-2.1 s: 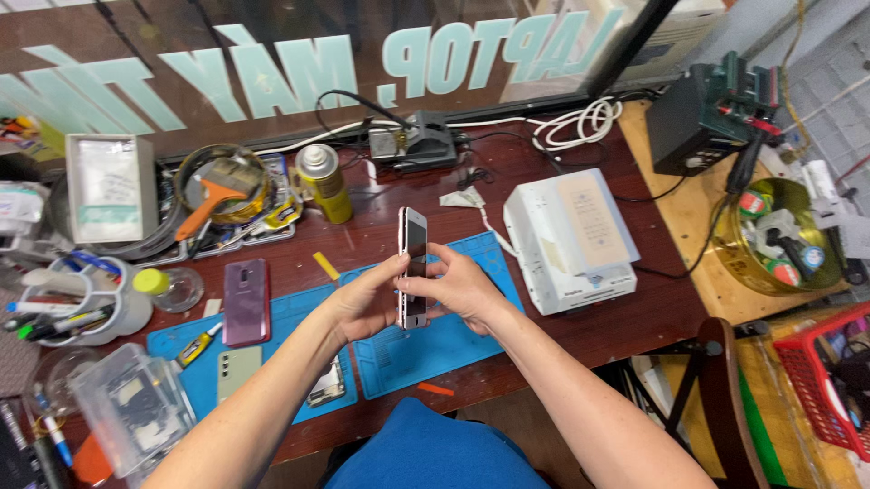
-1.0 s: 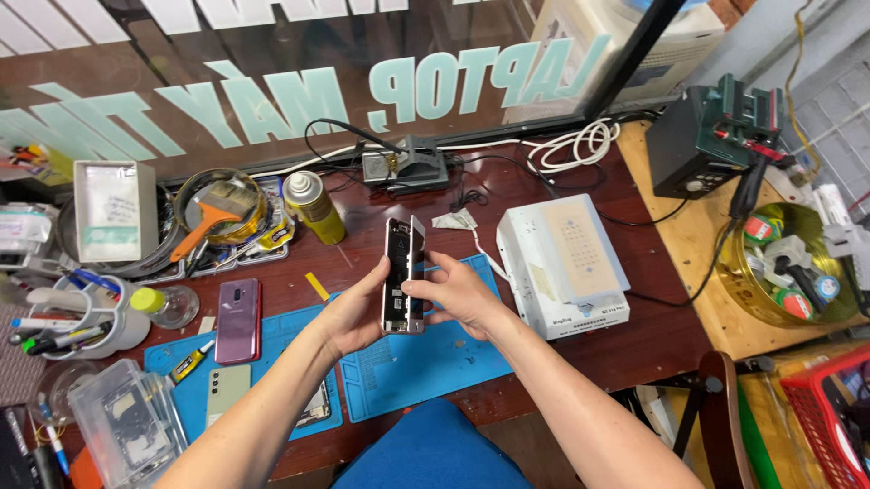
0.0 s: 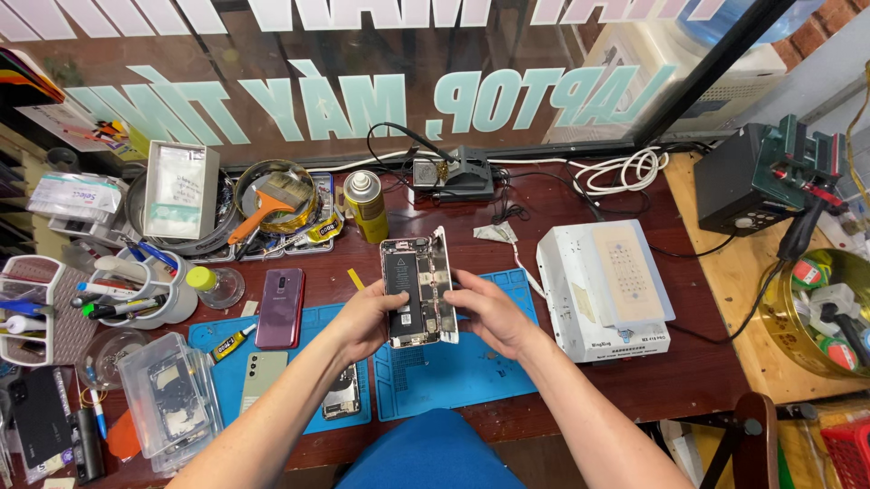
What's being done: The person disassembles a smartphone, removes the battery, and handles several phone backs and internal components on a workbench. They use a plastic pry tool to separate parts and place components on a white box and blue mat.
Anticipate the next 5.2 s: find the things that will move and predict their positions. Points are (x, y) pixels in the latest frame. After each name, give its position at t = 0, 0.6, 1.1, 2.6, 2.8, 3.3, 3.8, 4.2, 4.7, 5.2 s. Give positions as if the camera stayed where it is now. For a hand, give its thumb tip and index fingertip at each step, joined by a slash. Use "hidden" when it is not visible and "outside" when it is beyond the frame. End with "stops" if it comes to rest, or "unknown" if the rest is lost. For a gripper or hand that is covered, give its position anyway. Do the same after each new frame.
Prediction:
iPhone body with exposed battery: (409, 292) (408, 306) (406, 322) (367, 338) (365, 344) (386, 335) (408, 319) (408, 316) stops
white iPhone screen assembly: (444, 284) (446, 295) (442, 306) (448, 304) (433, 311) (423, 303) (422, 281) stops
left hand: (405, 293)/(416, 283) (405, 307)/(414, 300) (404, 327)/(410, 315) (361, 340)/(367, 327) (359, 343)/(368, 329) (376, 343)/(384, 329) (398, 325)/(404, 313) (398, 320)/(405, 308) stops
right hand: (449, 292)/(431, 273) (453, 302)/(433, 287) (456, 314)/(432, 300) (455, 318)/(453, 309) (442, 322)/(443, 311) (434, 308)/(435, 299) (434, 318)/(418, 318) (434, 314)/(418, 313) stops

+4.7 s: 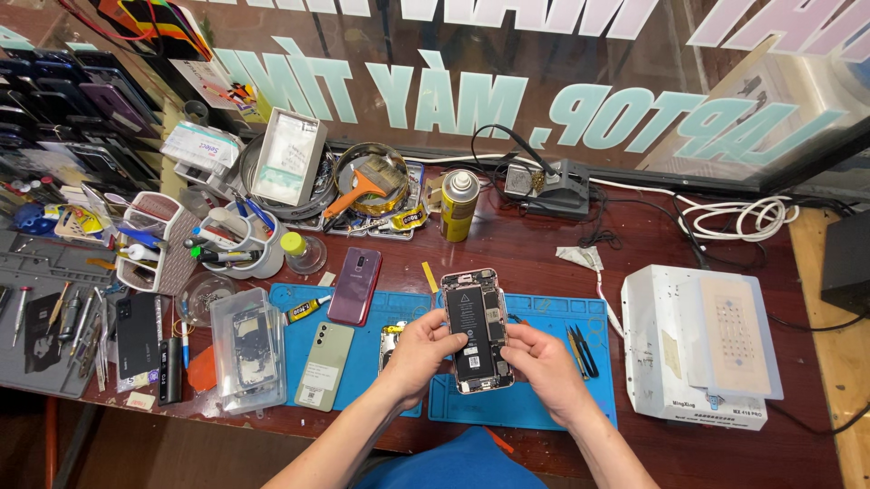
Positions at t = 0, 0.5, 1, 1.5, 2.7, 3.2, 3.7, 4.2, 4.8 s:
iPhone body with exposed battery: (477, 331) (482, 333) (478, 336) (468, 323) (467, 327) (466, 328) (412, 322) (407, 319) (426, 276)
white iPhone screen assembly: (498, 303) (498, 303) (498, 303) (498, 303) (498, 303) (498, 303) (493, 325) (492, 329) (471, 288)
left hand: (464, 337)/(470, 321) (469, 340)/(476, 324) (465, 343)/(473, 324) (458, 333)/(463, 316) (460, 338)/(465, 323) (458, 336)/(463, 323) (406, 327)/(410, 319) (398, 320)/(406, 317) (419, 278)/(416, 267)
right hand: (504, 349)/(490, 330) (504, 346)/(492, 336) (498, 345)/(488, 335) (507, 339)/(517, 301) (494, 336)/(495, 314) (501, 337)/(503, 318) (500, 327)/(516, 310) (490, 336)/(506, 331) (475, 284)/(478, 283)

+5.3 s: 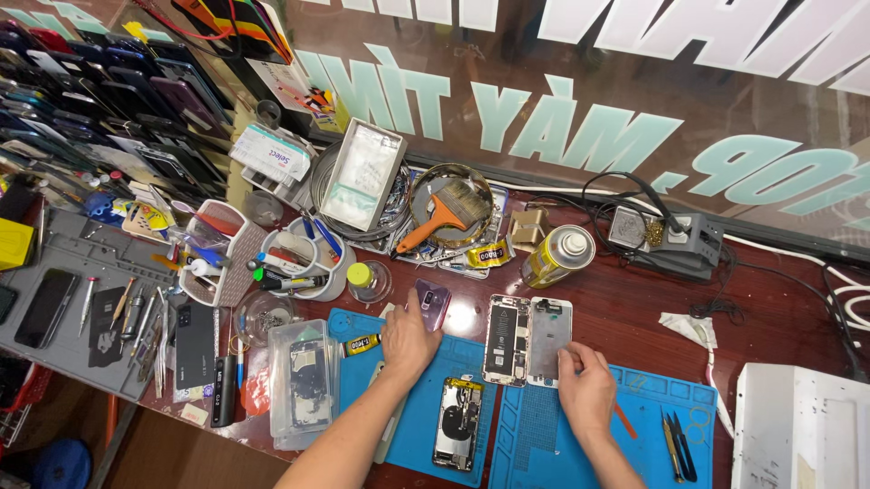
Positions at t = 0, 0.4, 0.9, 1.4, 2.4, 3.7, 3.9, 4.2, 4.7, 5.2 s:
purple Samsung phone: (430, 307) (438, 309) (510, 365) (566, 392) (543, 405) (568, 406) (599, 409) (651, 428) (793, 462) outside
orange plastic pry tool: (624, 421) (624, 421) (624, 421) (624, 421) (624, 421) (648, 417) (702, 485) (723, 484) outside outside
left hand: (439, 333)/(409, 286) (449, 341)/(419, 291) (509, 392)/(513, 352) (553, 400)/(574, 383) (537, 389)/(536, 384) (557, 400)/(560, 386) (594, 410)/(594, 398) (665, 425)/(654, 404) (850, 459)/(814, 428) outside
right hand: (561, 351)/(568, 345) (497, 370)/(501, 354) (494, 435)/(516, 370) (601, 438)/(577, 410) (576, 436)/(566, 421) (649, 412)/(640, 410) (695, 468)/(684, 467) (717, 487)/(708, 482) outside outside

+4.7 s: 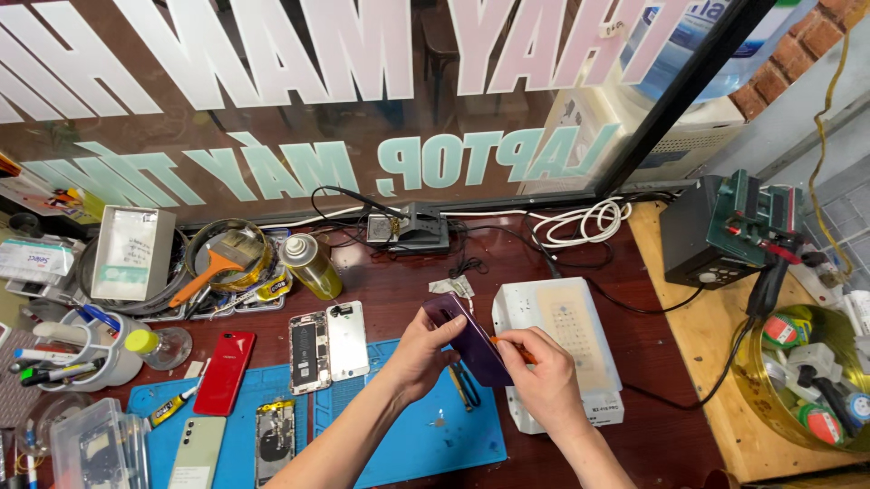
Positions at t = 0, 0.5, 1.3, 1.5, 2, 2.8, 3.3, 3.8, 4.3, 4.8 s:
purple Samsung phone: (470, 341) (558, 306) (594, 283) (598, 284) (551, 302) (563, 305) (558, 309) (557, 305) (551, 301) (554, 313)
orange plastic pry tool: (498, 341) (600, 308) (610, 306) (613, 306) (619, 305) (613, 314) hidden hidden hidden hidden
left hand: (461, 316)/(457, 308) (566, 293)/(536, 265) (625, 284)/(575, 255) (630, 284)/(583, 259) (537, 277)/(504, 277) (593, 321)/(603, 307) (590, 326)/(594, 313) (593, 323)/(596, 308) (582, 318)/(591, 304) (579, 316)/(585, 302)
right hand: (503, 344)/(502, 338) (603, 313)/(602, 309) (597, 328)/(595, 326) (597, 330)/(597, 328) (623, 309)/(619, 301) (617, 313)/(612, 306) (613, 324)/(612, 321) (614, 321)/(613, 318) (608, 323)/(606, 322) (624, 314)/(615, 303)

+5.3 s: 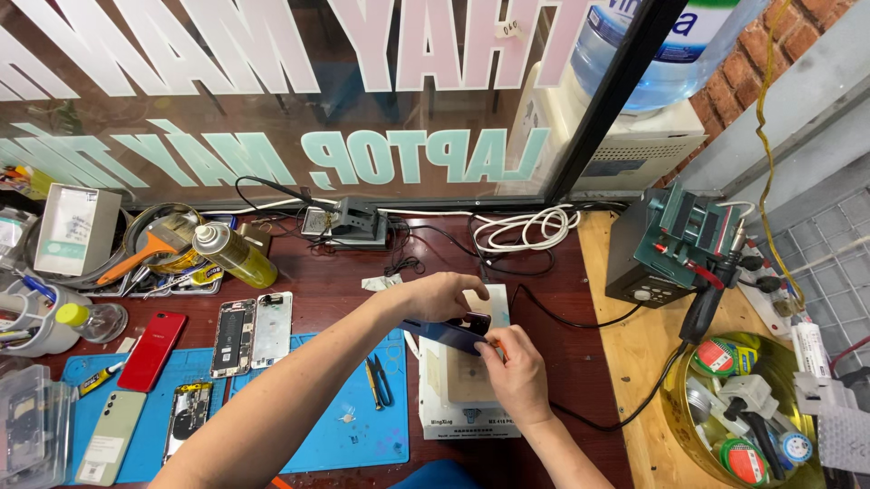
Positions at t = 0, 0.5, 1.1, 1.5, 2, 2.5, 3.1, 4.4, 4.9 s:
purple Samsung phone: (447, 330) (447, 336) (447, 337) (443, 335) (438, 333) (442, 331) (459, 326) (346, 349) (213, 355)
orange plastic pry tool: (498, 352) hidden hidden hidden hidden hidden hidden hidden (325, 354)
left hand: (461, 312)/(481, 299) (455, 327)/(478, 311) (456, 328)/(473, 320) (455, 320)/(469, 314) (453, 314)/(456, 311) (453, 316)/(457, 314) (464, 324)/(469, 314) (351, 356)/(357, 345) (203, 352)/(208, 350)
right hand: (480, 343)/(488, 340) (469, 365)/(478, 365) (464, 369)/(473, 368) (460, 365)/(467, 361) (462, 359)/(470, 353) (472, 347)/(480, 340) (478, 328)/(487, 311) (400, 355)/(394, 360) (324, 356)/(322, 355)

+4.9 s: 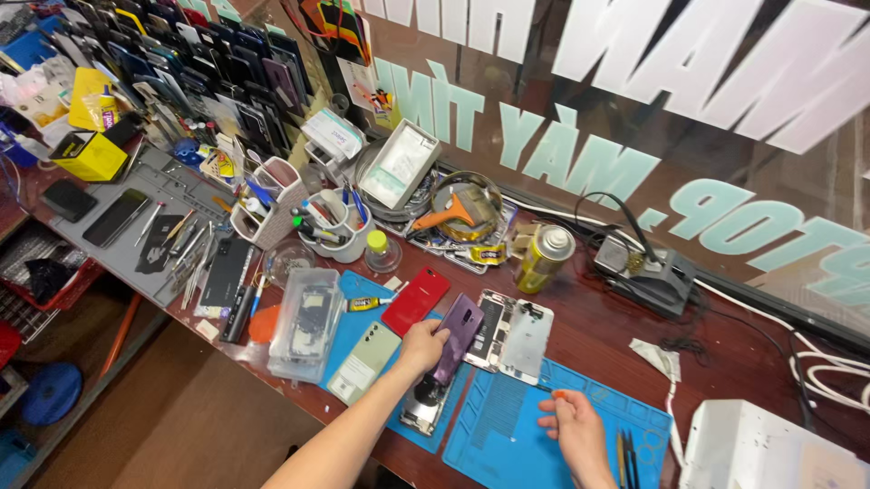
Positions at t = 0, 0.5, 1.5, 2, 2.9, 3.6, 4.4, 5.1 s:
purple Samsung phone: (455, 337) (440, 302) stops
red phone back: (415, 300) (392, 279) (416, 287) (467, 331) (417, 291) stops
orange plastic pry tool: (559, 397) (504, 384) (506, 366) (508, 355) (515, 365) (518, 397) hidden hidden
opened phone with charging coil and yellow tape: (426, 399) (426, 399) (426, 399) (426, 399) (426, 399) (426, 368) (491, 364) (522, 379)
left hand: (448, 330)/(448, 328) (422, 295)/(414, 287) (403, 270)/(408, 270) (458, 328)/(465, 319) (374, 348)/(350, 322) (430, 386)/(405, 341) (482, 350)/(487, 344) (530, 370)/(537, 353)
right hand: (560, 399)/(551, 393) (503, 387)/(496, 388) (501, 365)/(502, 370) (488, 352)/(488, 354) (523, 363)/(511, 364) (515, 373)/(507, 373) (518, 363)/(504, 354) (550, 387)/(540, 370)

